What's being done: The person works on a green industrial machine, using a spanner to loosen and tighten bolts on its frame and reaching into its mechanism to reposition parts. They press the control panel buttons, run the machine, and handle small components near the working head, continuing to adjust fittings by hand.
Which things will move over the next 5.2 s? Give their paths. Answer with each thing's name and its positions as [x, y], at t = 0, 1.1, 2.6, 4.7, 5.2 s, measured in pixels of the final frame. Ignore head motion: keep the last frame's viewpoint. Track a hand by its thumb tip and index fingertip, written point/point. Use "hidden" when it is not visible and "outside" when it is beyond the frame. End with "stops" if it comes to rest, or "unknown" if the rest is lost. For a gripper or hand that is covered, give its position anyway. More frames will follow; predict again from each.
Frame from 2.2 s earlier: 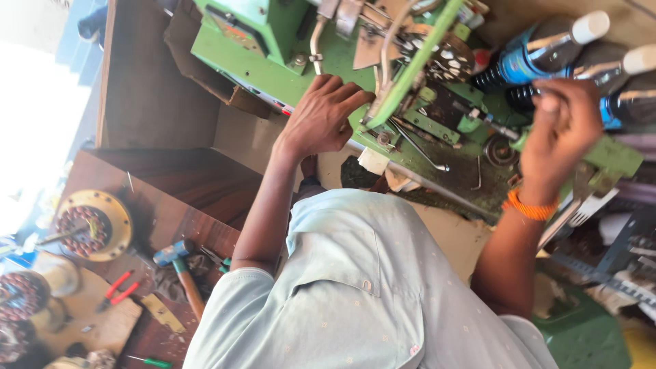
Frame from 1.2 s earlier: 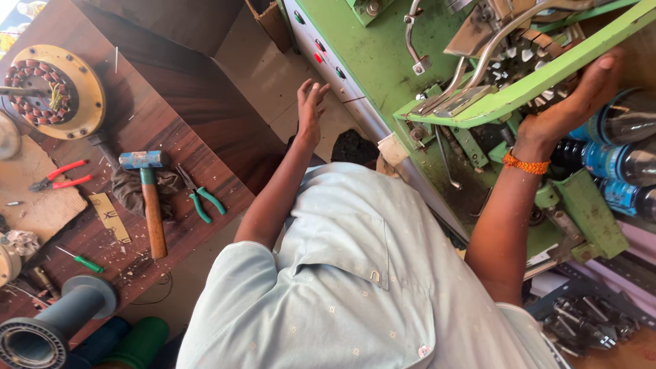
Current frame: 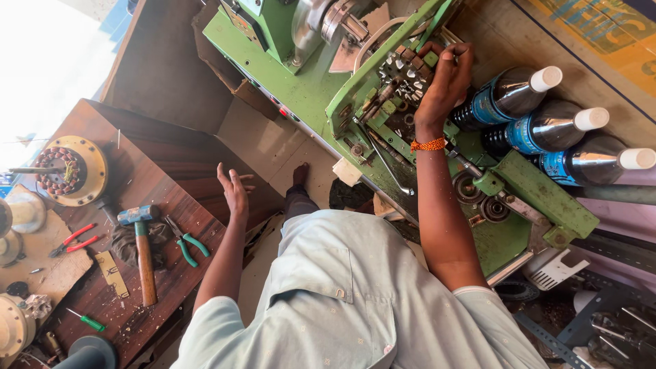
slotted metal stator core: [406, 72] [405, 72] [423, 71] [410, 76] [397, 79]
left hand: [233, 164]/[220, 155] [255, 219]/[252, 216] [247, 199]/[241, 206] stops
right hand: [448, 53]/[442, 57] [442, 51]/[424, 63] [458, 50]/[457, 37] [444, 63]/[439, 59] [373, 201]/[357, 183]

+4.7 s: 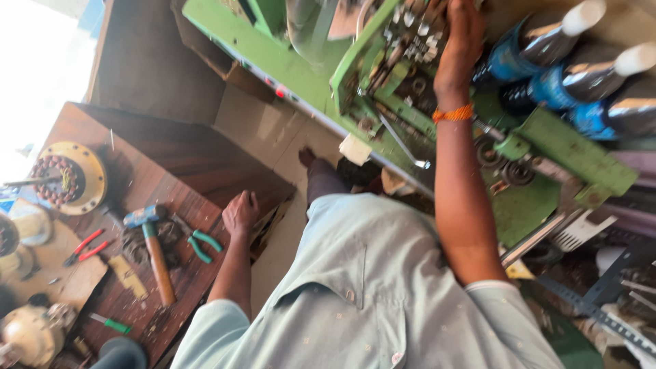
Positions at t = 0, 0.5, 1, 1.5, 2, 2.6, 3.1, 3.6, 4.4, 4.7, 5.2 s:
left hand: [253, 190]/[248, 198] [252, 188]/[248, 196] [270, 198]/[268, 199] [305, 201]/[304, 200] [300, 176]/[300, 172] [306, 183]/[305, 179] [305, 180]/[305, 177] [310, 178]/[309, 175] [312, 178]/[312, 176] [311, 181]/[311, 178] [305, 178]/[304, 171]
right hand: [458, 13]/[451, 8] [393, 176]/[374, 159] [431, 199]/[433, 200] [416, 85]/[426, 56] outside [466, 4]/[447, 6] [466, 5]/[444, 4] [467, 7]/[450, 0] [469, 11]/[450, 13] [472, 9]/[452, 6] [561, 79]/[579, 64]

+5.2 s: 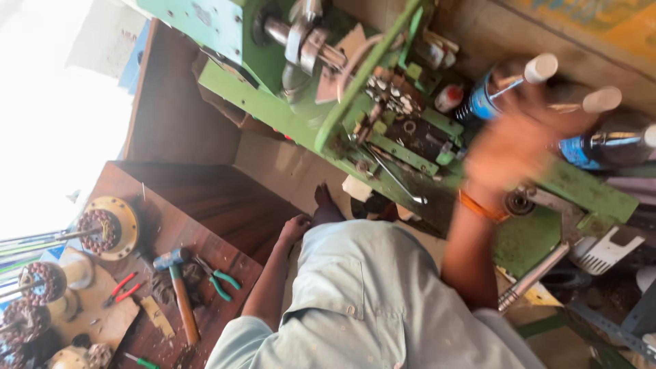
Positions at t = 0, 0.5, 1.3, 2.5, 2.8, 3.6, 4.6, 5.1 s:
slotted metal stator core: [393, 92] [393, 92] [393, 92] [406, 91] [404, 87] [407, 79] [390, 95] [390, 95]
curved metal winding arm: hidden [319, 93] [315, 96] [288, 92] [282, 94] stops
chrome lever handle: [533, 277] [533, 277] [540, 270] [523, 246] hidden hidden [577, 291] [547, 275]
left hand: [316, 214]/[315, 208] [268, 163]/[272, 159] [338, 153]/[349, 140] [321, 147]/[315, 118] [311, 135]/[291, 113] [274, 127]/[270, 117] [250, 111]/[265, 100] [237, 121]/[250, 107]
right hand: [541, 117]/[556, 102] outside [578, 301]/[556, 304] [422, 84]/[425, 68] [423, 81]/[425, 59] [440, 78]/[436, 53] [609, 322]/[579, 320] [574, 309]/[541, 302]

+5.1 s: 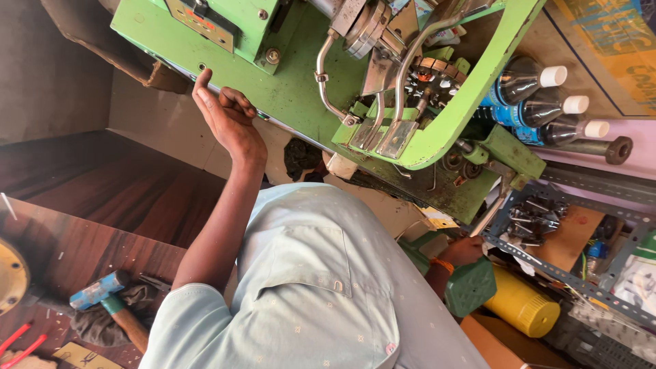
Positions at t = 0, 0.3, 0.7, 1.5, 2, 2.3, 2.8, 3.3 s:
chrome lever handle: [486, 218] [488, 217] [487, 217] [483, 216] [476, 215] [479, 223] [484, 213] [510, 232]
left hand: [198, 93]/[209, 71] [221, 87]/[240, 79] [291, 92]/[302, 97] [359, 229]/[367, 221] [427, 133]/[455, 124] [414, 127]/[432, 123] [445, 161]/[459, 157] [369, 80]/[371, 72]
right hand: [492, 236]/[469, 234] [493, 233]/[472, 231] [492, 233]/[468, 234] [483, 230]/[459, 225] [462, 227]/[452, 228] [463, 232]/[464, 234] [473, 224]/[484, 224] [459, 77]/[465, 63]

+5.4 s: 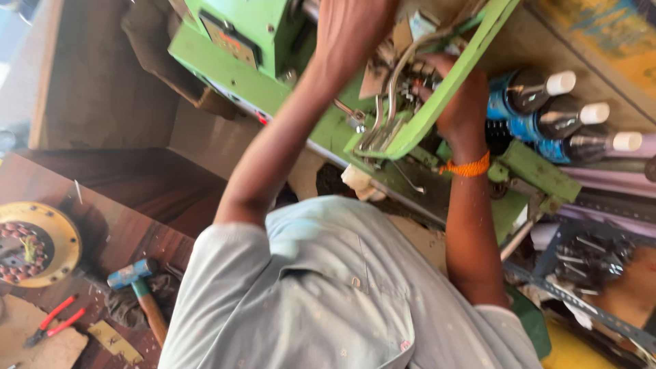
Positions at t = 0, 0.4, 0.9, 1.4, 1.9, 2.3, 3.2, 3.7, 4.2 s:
slotted metal stator core: [425, 80] [424, 83] [422, 78] [420, 74] [420, 71] [421, 67] [417, 65] [420, 63] [423, 63]
curved metal winding arm: [343, 107] [325, 76] stops
left hand: [382, 30]/[373, 24] [364, 152]/[368, 129] [324, 120]/[325, 95] [241, 59]/[185, 35] [260, 78]/[213, 47] [208, 61]/[199, 41] [248, 61]/[185, 22] [188, 78]/[170, 87] [187, 84]/[194, 80]
right hand: [414, 92]/[421, 58] [412, 85]/[420, 72] [417, 86]/[425, 78] [413, 84]/[425, 73] [413, 81]/[425, 72] [415, 83]/[428, 70] [407, 78]/[426, 64] [416, 86]/[430, 68] [413, 84]/[429, 67]

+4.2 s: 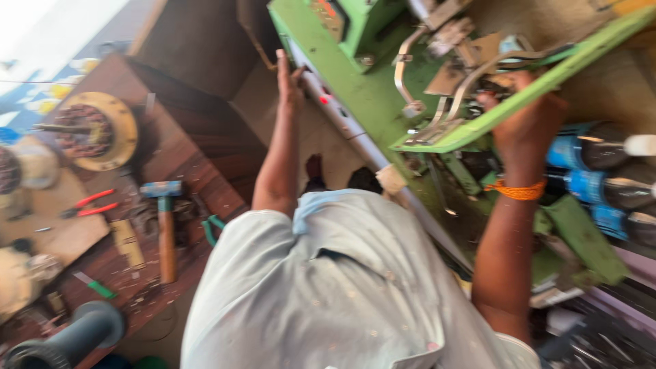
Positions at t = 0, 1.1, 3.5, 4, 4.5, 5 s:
slotted metal stator core: [498, 92] [510, 110] [517, 114] stops
left hand: [272, 38]/[278, 41] [292, 146]/[307, 141] [336, 153]/[338, 166] [338, 147]/[337, 162] [330, 149]/[332, 161] [339, 164]/[332, 165]

